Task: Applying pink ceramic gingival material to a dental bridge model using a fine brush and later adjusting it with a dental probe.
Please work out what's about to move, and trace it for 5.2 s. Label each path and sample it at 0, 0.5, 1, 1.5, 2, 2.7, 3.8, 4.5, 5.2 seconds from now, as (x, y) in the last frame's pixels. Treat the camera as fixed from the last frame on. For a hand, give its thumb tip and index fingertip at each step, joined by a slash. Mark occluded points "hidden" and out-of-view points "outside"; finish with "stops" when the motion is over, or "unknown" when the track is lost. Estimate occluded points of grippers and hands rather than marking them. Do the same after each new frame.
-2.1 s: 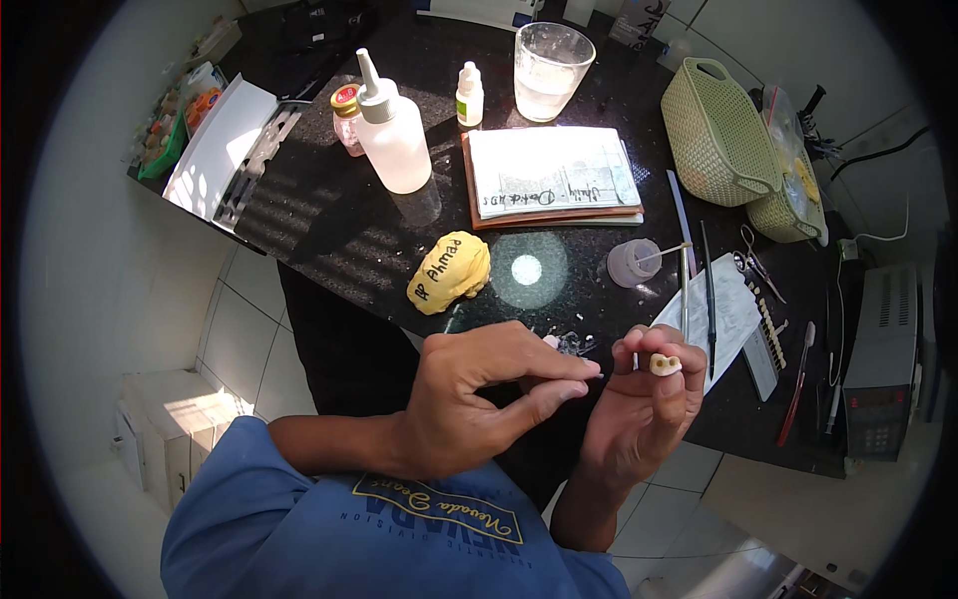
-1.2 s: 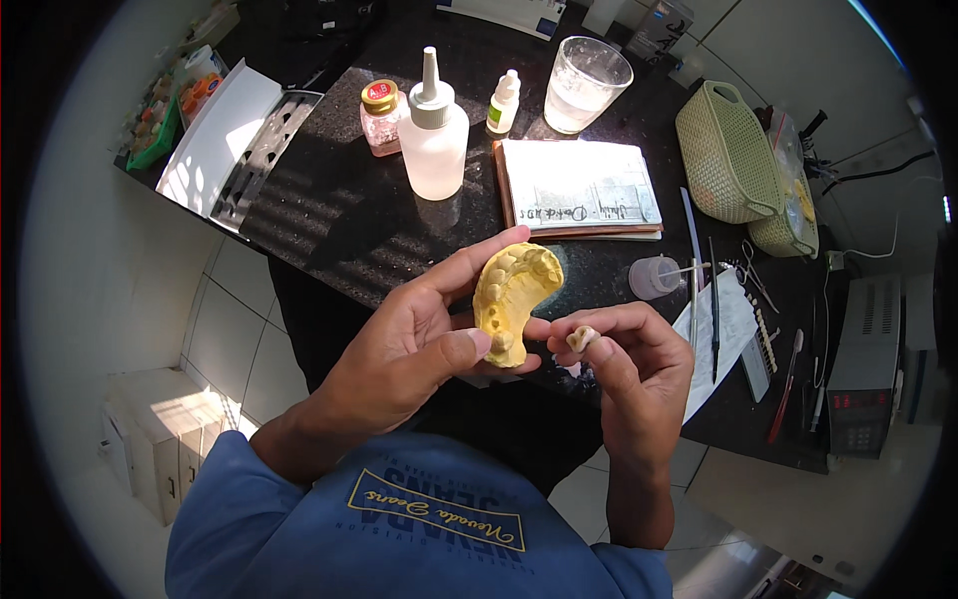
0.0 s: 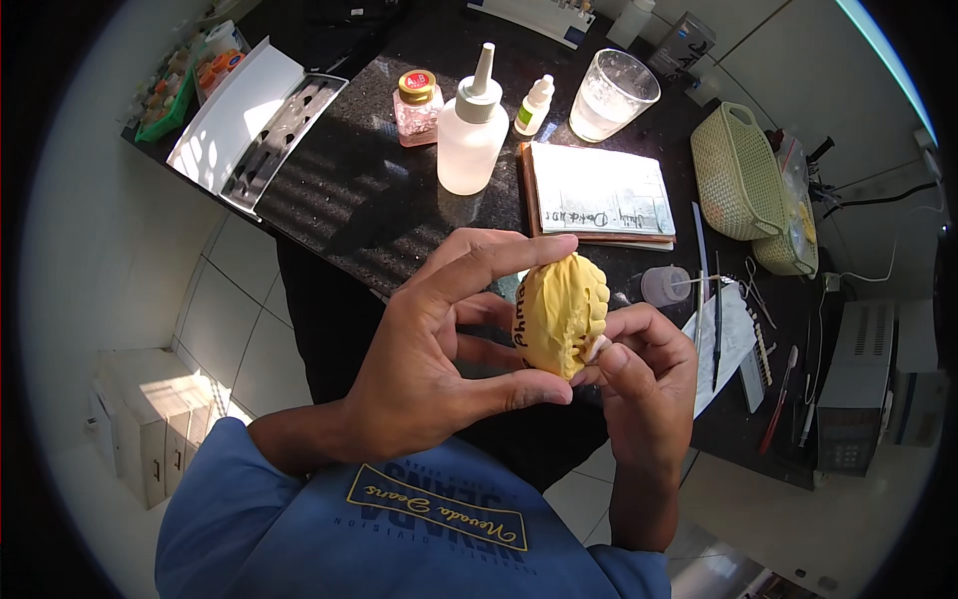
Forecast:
yellow dental cast: (561, 314) (565, 316) (561, 315) (557, 313) (553, 312) (553, 317) (564, 322) (586, 323) (617, 317)
small ceramic dental bridge: (596, 349) (599, 350) (599, 349) (598, 348) (596, 347) (588, 351) (586, 355) (599, 359) (599, 329)

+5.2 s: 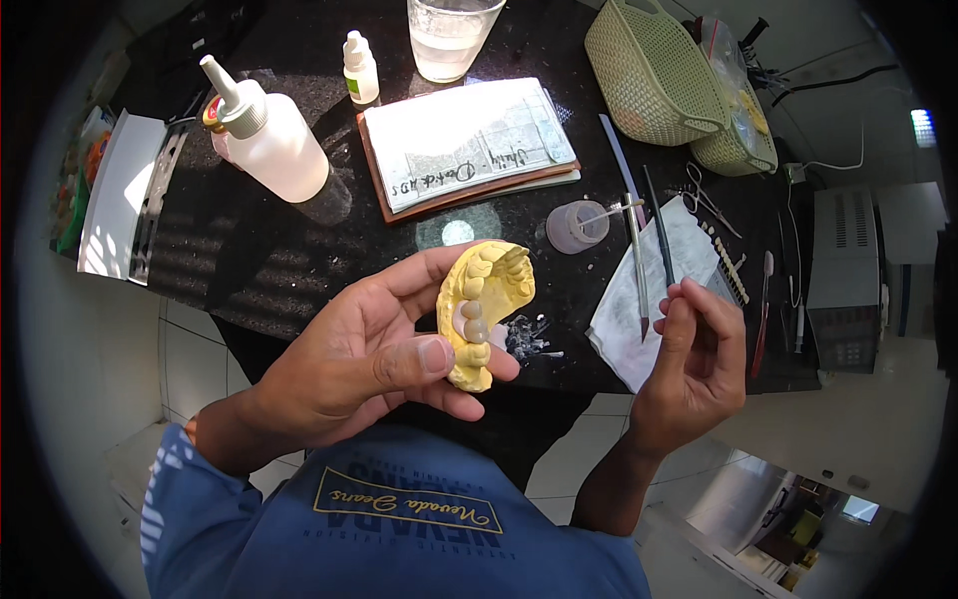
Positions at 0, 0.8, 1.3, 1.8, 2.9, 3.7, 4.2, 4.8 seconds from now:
yellow dental cast: (479, 307) (426, 322) (454, 332) (459, 338) (454, 334) (441, 325) (476, 303) (519, 350)
small ceramic dental bridge: (472, 320) (406, 349) (443, 365) (451, 367) (453, 362) (426, 335) (485, 346) (553, 380)
silver metal scalpel: (638, 270) (641, 256) (692, 250) (633, 378) (697, 361) (623, 281) stops
left hand: (457, 345)/(487, 254) (442, 352)/(447, 267) (457, 365)/(462, 276) (458, 364)/(462, 284) (458, 352)/(457, 278) (376, 284)/(465, 271) (443, 327)/(475, 248) (521, 413)/(482, 256)
right hand: (669, 302)/(683, 285) (649, 282)/(663, 254) (684, 283)/(690, 255) (623, 388)/(634, 338) (674, 343)/(694, 318) (613, 351)/(633, 335) (488, 371)/(526, 335) (565, 390)/(589, 360)

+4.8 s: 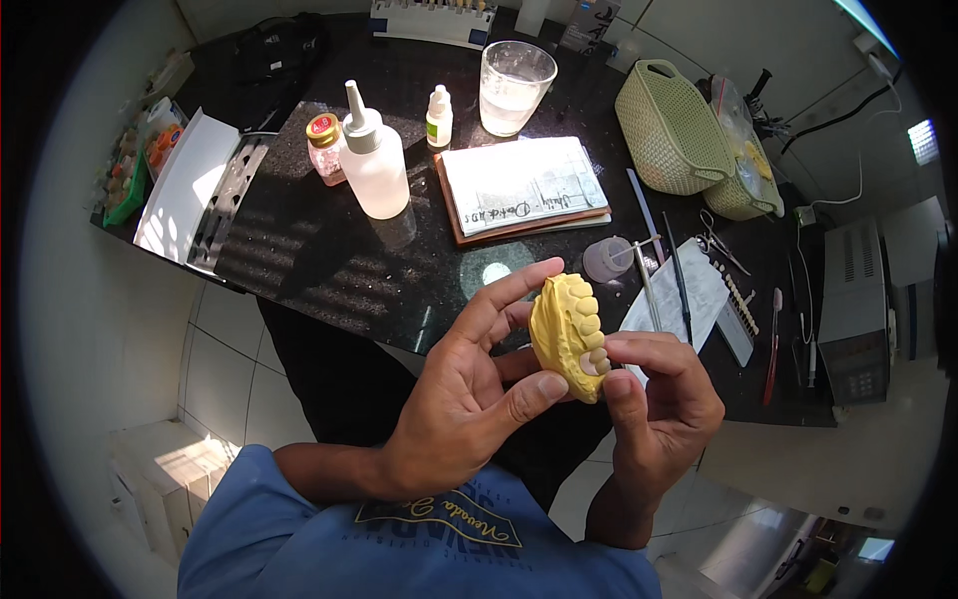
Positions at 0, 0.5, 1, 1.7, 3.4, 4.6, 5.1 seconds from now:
yellow dental cast: (569, 335) (567, 350) (561, 344) (541, 307) (519, 355) (534, 351) (530, 352)
small ceramic dental bridge: (594, 361) (598, 373) (591, 368) (578, 324) (572, 364) (584, 362) (581, 362)
silver metal scalpel: (651, 299) (651, 299) (651, 299) (683, 282) (671, 480) stops
left hand: (571, 379)/(541, 268) (572, 401)/(537, 276) (566, 395)/(528, 272) (561, 361)/(529, 256) (546, 422)/(526, 283) (554, 424)/(538, 285) (552, 421)/(536, 287)
right hand: (603, 371)/(621, 345) (608, 377)/(614, 361) (686, 347)/(701, 312) (690, 325)/(699, 296) (600, 447)/(635, 416) (603, 439)/(637, 409) (602, 435)/(630, 408)

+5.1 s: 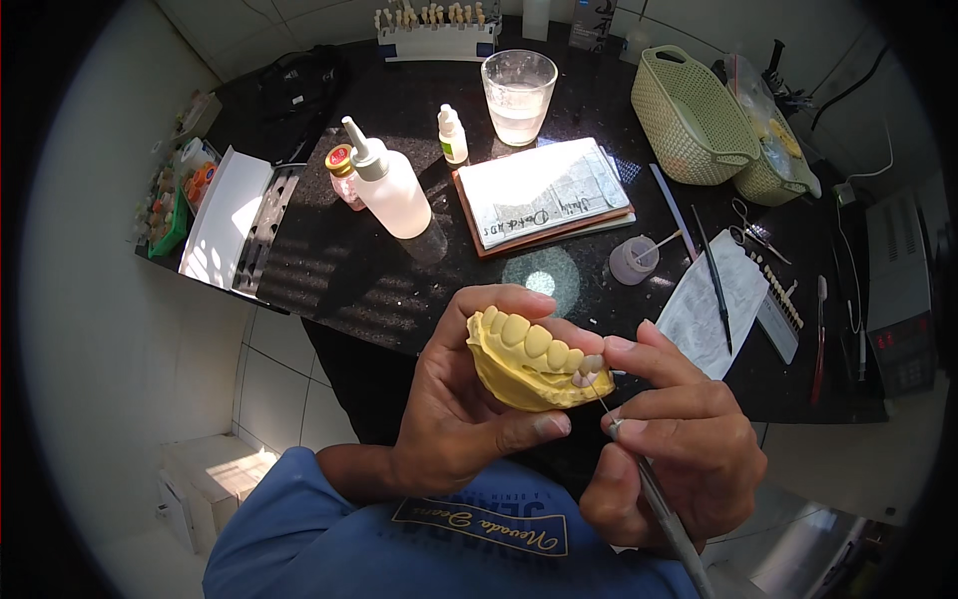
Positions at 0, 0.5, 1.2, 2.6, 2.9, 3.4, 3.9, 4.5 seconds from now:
yellow dental cast: (536, 361) (534, 361) (548, 357) (536, 366) (540, 365) (545, 363) (556, 369) (559, 368)
small ceramic dental bridge: (588, 370) (586, 369) (591, 373) (592, 379) (594, 380) (599, 381) (603, 391) (605, 387)
silver metal scalpel: (654, 494) (651, 492) (686, 488) (666, 502) (666, 503) (670, 503) (688, 491) (667, 500)
left hand: (561, 430)/(539, 295) (558, 427)/(531, 294) (551, 430)/(561, 288) (561, 435)/(547, 285) (566, 445)/(542, 278) (571, 445)/(545, 275) (568, 449)/(565, 299) (562, 440)/(573, 300)
right hand: (607, 445)/(632, 418) (604, 442)/(623, 417) (641, 454)/(670, 417) (616, 457)/(638, 432) (616, 459)/(642, 432) (621, 460)/(647, 434) (656, 466)/(693, 425) (614, 468)/(650, 440)

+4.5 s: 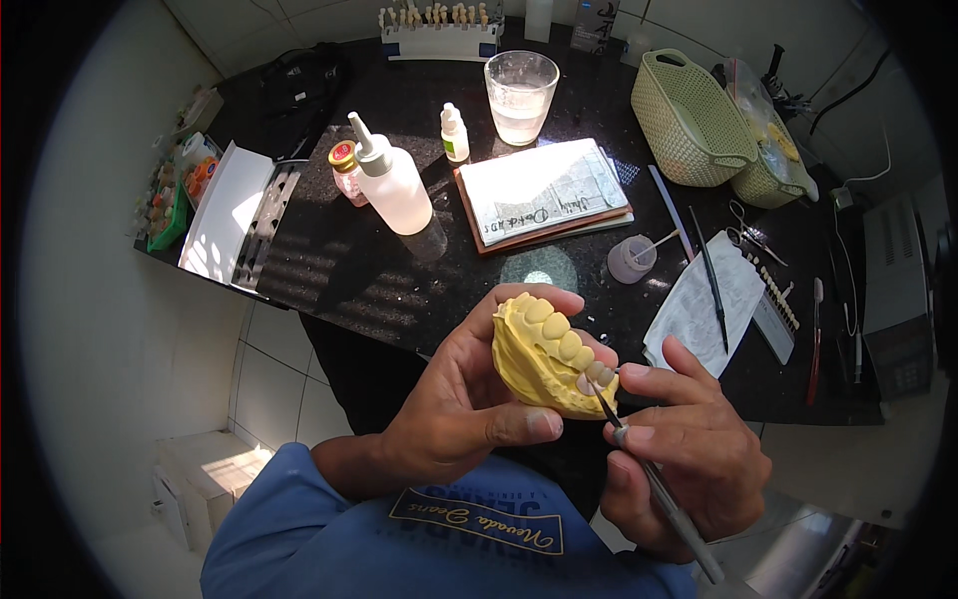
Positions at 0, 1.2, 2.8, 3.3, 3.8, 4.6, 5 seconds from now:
yellow dental cast: (551, 359) (507, 289) hidden (506, 300) hidden hidden (503, 298)
small ceramic dental bridge: (596, 377) (548, 312) (548, 326) (547, 324) (549, 325) (549, 321) (558, 313)
silver metal scalpel: (659, 487) (754, 373) (615, 305) (615, 304) (618, 303) (619, 300) (625, 295)
left hand: (554, 430)/(563, 294) (504, 319)/(541, 257) unknown
right hand: (606, 455)/(640, 427) (755, 352)/(745, 334) (548, 327)/(572, 301) (548, 327)/(572, 301) (551, 325)/(576, 299) (550, 322)/(575, 295) (559, 314)/(585, 286)

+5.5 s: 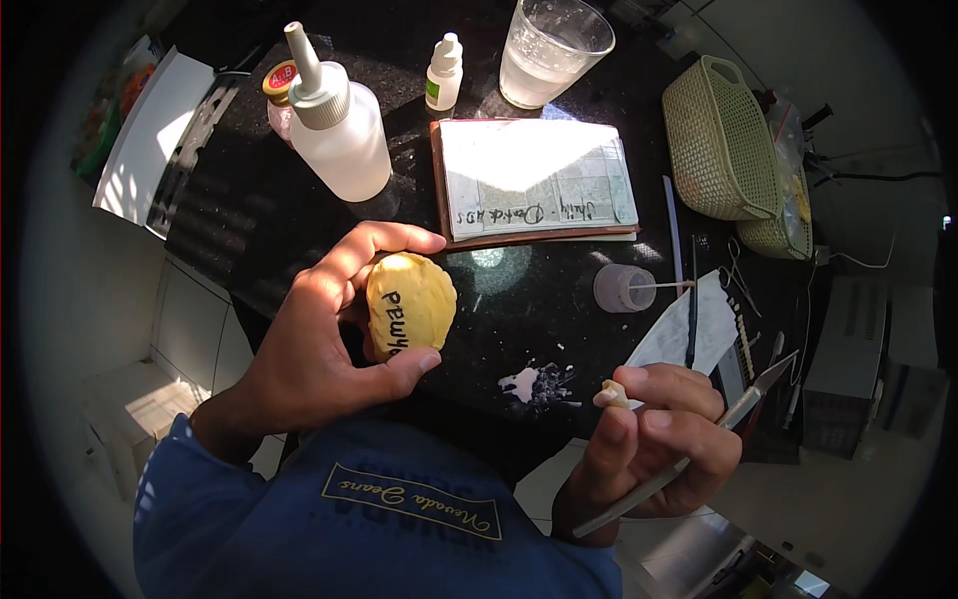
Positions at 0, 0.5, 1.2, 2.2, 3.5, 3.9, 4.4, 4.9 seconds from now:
yellow dental cast: (409, 305) (393, 290) (400, 281) stops
small ceramic dental bridge: (611, 395) (604, 411) (563, 386) (509, 377) (439, 416) (450, 424) stops
silver metal scalpel: (693, 455) (676, 445) (622, 398) (654, 463) (669, 354) stops
black fine brush: (693, 311) (693, 311) (693, 311) (693, 311) (720, 307) (632, 440) (587, 451) (586, 451)
left hand: (435, 359)/(432, 247) (412, 340)/(404, 246) (486, 446)/(449, 347) (508, 410)/(502, 362) (440, 426)/(440, 412) (450, 436)/(452, 419) (448, 444)/(449, 421) (448, 444)/(449, 421)
right hand: (584, 404)/(661, 414) (600, 421)/(650, 395) (588, 387)/(600, 367) (651, 455)/(636, 398) (725, 312)/(733, 285) (671, 462)/(678, 399) (571, 441)/(595, 434) (562, 445)/(588, 437)

